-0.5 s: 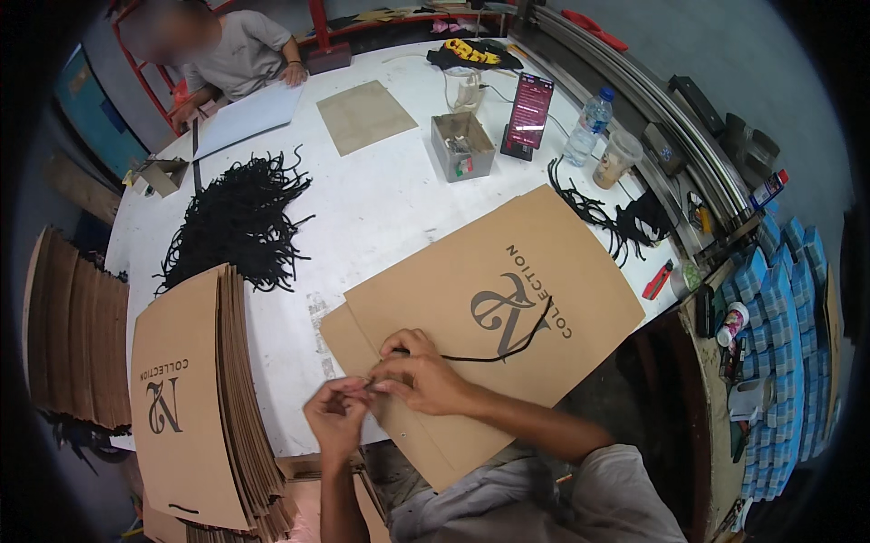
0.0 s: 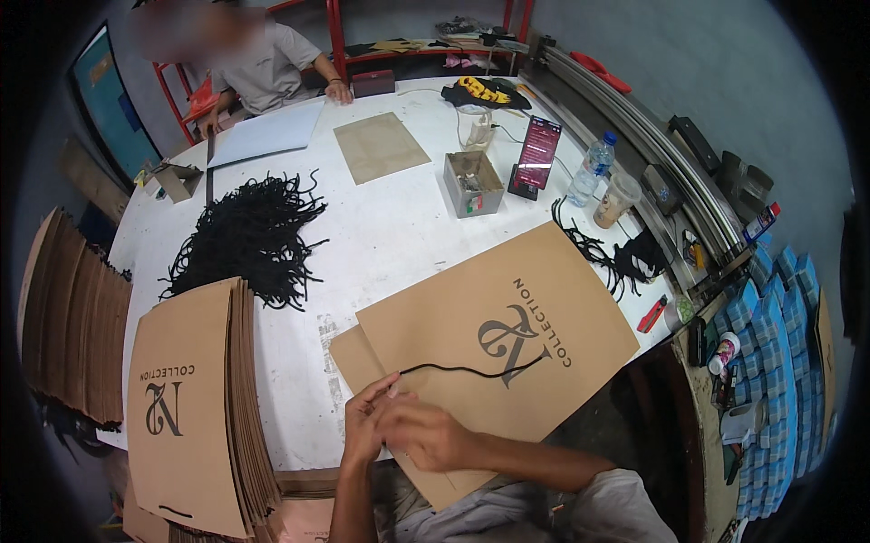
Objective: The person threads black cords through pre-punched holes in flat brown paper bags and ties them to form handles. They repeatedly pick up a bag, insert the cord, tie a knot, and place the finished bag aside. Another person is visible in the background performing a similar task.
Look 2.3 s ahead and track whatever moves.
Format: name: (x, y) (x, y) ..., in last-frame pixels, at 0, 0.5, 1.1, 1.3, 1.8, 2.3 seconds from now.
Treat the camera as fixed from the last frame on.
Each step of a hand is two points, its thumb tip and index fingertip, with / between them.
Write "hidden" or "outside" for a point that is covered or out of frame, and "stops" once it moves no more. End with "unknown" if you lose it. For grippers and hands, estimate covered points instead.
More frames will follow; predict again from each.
black handle cord: (459, 368) (459, 366) (452, 364) (449, 359) (440, 361) (419, 323)
left hand: (389, 389)/(394, 378) (377, 391)/(371, 389) (370, 405)/(372, 404) (356, 413)/(358, 410) (420, 435)/(399, 415) (403, 395)/(409, 377)
right hand: (391, 428)/(385, 426) (392, 389)/(388, 386) (393, 394)/(385, 388) (389, 397)/(381, 385) (506, 407)/(507, 402) (442, 401)/(439, 394)

